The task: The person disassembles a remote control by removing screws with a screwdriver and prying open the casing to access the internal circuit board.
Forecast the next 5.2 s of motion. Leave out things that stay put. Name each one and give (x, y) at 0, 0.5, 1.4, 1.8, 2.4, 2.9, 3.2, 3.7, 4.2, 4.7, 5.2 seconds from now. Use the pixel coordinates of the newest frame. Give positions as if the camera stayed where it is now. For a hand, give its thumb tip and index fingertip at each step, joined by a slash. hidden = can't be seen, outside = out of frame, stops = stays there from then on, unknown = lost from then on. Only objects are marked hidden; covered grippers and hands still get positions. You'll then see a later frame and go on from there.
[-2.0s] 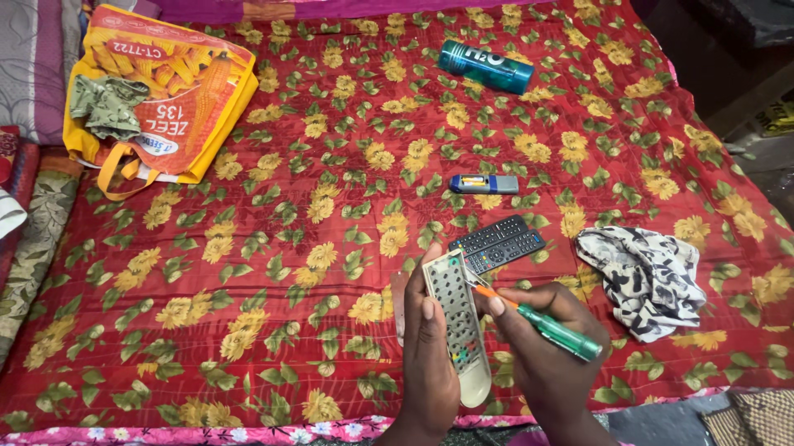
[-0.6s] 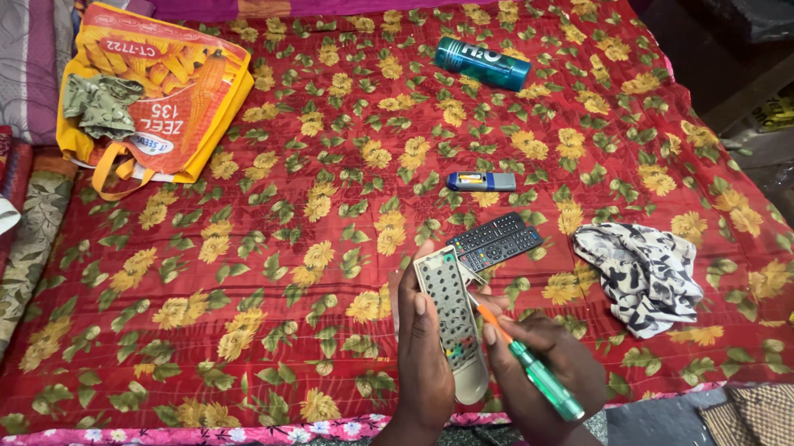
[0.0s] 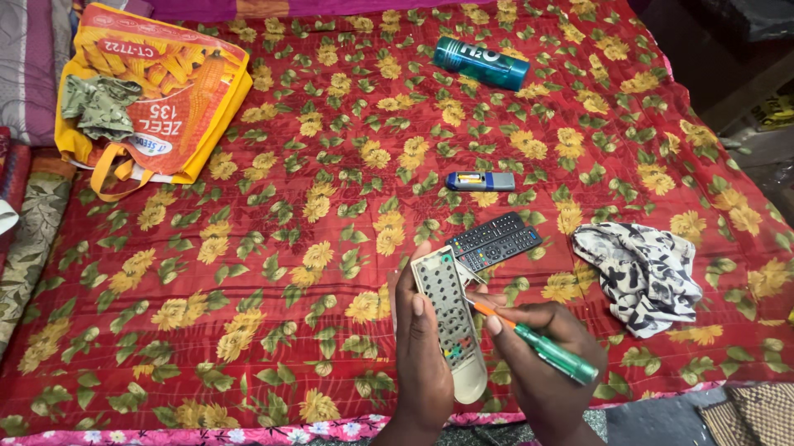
green and orange screwdriver: (531, 337) (530, 323) (537, 340) (529, 363) (516, 368) (515, 362) (515, 359) (521, 353) (522, 353) (489, 396) (490, 400)
grey rubber keypad: (447, 308) (446, 307) (443, 304) (441, 304) (438, 306) (437, 305) (440, 305) (438, 303) (436, 302) (434, 297) (438, 304)
right hand: (496, 319)/(504, 312) (501, 318)/(503, 313) (506, 327)/(515, 329) (498, 347)/(511, 339) (488, 357)/(497, 350) (488, 347)/(501, 345) (491, 349)/(500, 348) (491, 339)/(497, 335) (498, 342)/(501, 339) (464, 376)/(485, 368) (462, 385)/(483, 378)

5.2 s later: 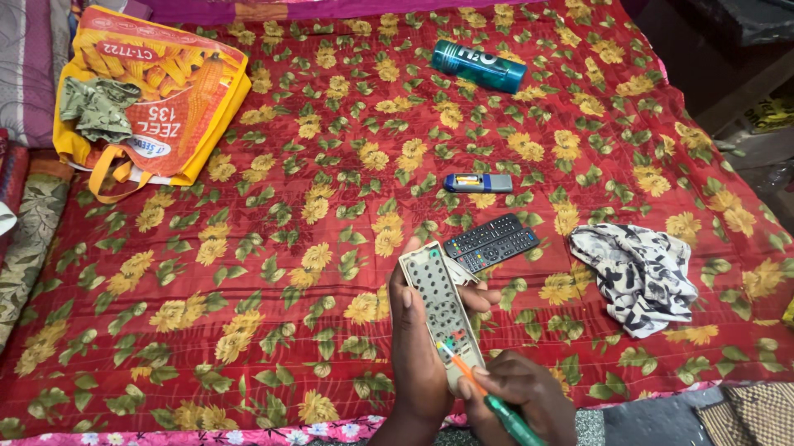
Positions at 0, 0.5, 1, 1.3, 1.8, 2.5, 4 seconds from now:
green and orange screwdriver: (490, 399) (490, 386) (485, 382) (471, 380) (461, 391) (482, 355) (482, 293)
cream remote front casing: (443, 316) (441, 315) (438, 312) (436, 313) (434, 309) (426, 311) (443, 276)
left hand: (400, 292)/(419, 240) (399, 294)/(415, 244) (398, 285)/(412, 241) (395, 288)/(409, 244) (392, 286)/(402, 244) (397, 279)/(403, 244) (442, 247)/(424, 231)
right hand: (462, 384)/(483, 377) (459, 373)/(473, 363) (451, 365)/(467, 356) (442, 358)/(459, 351) (440, 362)/(458, 363) (459, 330)/(480, 333) (463, 290)/(473, 281)

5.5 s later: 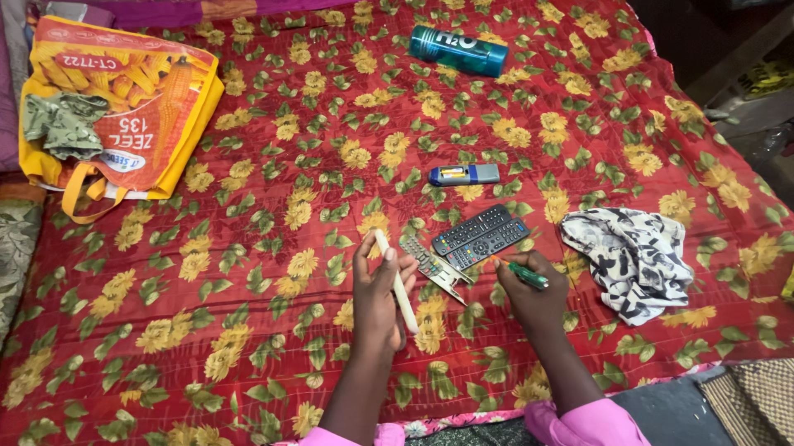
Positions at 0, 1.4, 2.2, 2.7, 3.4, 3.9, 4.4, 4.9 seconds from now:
cream remote front casing: (397, 281) (412, 307) stops
grey rubber keypad: (418, 254) (418, 254) (416, 255) (427, 278) (433, 305) (450, 323) (446, 345) (453, 355)
left hand: (389, 252)/(374, 237) (401, 302)/(388, 286) (387, 307)/(384, 291) (412, 293)/(415, 282) (427, 309)/(431, 291) (442, 333)/(449, 306) (428, 331)/(438, 329) (426, 336)/(438, 336)
right hand: (498, 264)/(504, 263) (505, 283)/(509, 267) (424, 277)/(436, 262) (439, 274)/(447, 261) (456, 333)/(461, 301) (459, 329)/(464, 279) (459, 336)/(458, 293) (465, 335)/(454, 303)

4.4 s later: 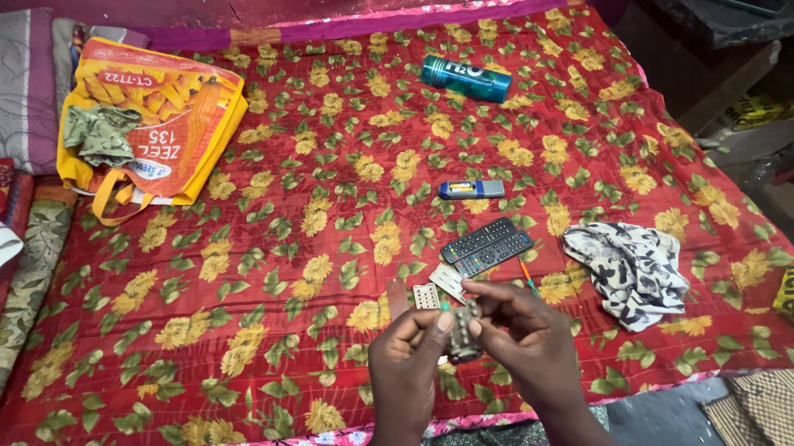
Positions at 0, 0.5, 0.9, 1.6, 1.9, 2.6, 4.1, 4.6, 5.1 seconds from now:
left hand: (444, 320)/(452, 320) (442, 324)/(452, 325) (442, 325)/(452, 326) (442, 324)/(450, 327) (444, 322)/(450, 325) (441, 323)/(449, 323) (452, 319)/(452, 320) (471, 336)/(467, 325) (470, 333)/(472, 332)
right hand: (473, 326)/(472, 285) (478, 326)/(467, 296) (475, 328)/(469, 297) (497, 294)/(469, 304) (498, 303)/(485, 299) (471, 323)/(462, 296) (475, 325)/(468, 305) (483, 323)/(480, 313) (493, 302)/(479, 314)

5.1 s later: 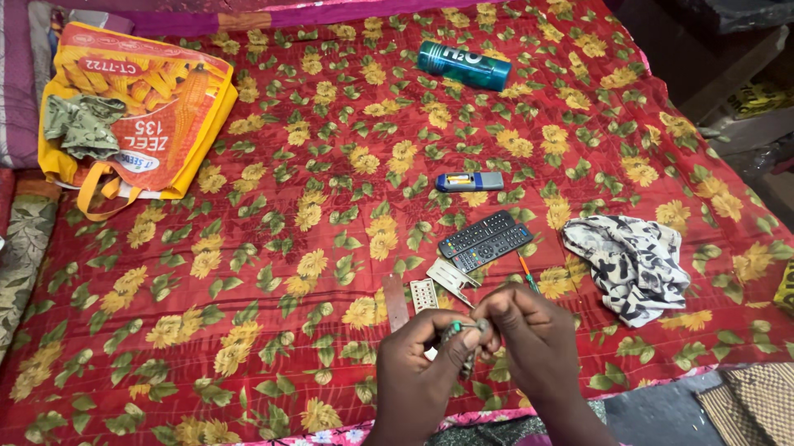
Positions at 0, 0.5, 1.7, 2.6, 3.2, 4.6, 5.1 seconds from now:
right hand: (494, 301)/(480, 313) (488, 325)/(482, 314) (487, 335)/(474, 314) (496, 318)/(495, 306) (494, 318)/(495, 327) (486, 319)/(490, 322) (498, 320)/(480, 308)

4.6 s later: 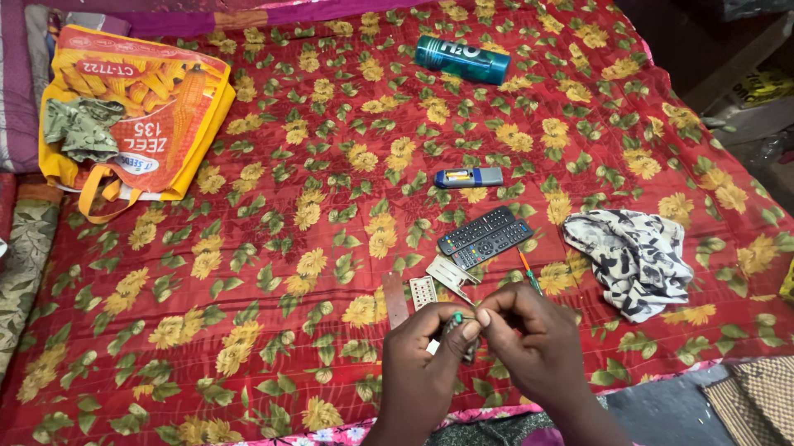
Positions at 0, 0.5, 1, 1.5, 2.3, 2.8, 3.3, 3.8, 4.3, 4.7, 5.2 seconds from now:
left hand: (475, 324)/(474, 324) (460, 322)/(469, 318) (460, 321)/(467, 320) (463, 323)/(468, 321) (456, 316)/(464, 317) (460, 317)/(463, 324) (456, 313)/(463, 317) (460, 314)/(463, 325) (459, 316)/(457, 326) (453, 318)/(459, 330) (459, 326)/(459, 335)
right hand: (481, 314)/(485, 316) (493, 314)/(475, 303) (480, 333)/(473, 300) (477, 331)/(470, 307) (477, 304)/(467, 302) (483, 316)/(478, 310) (493, 298)/(476, 306) (484, 321)/(473, 290) (476, 318)/(476, 310) (484, 324)/(471, 311) (481, 325)/(472, 316)

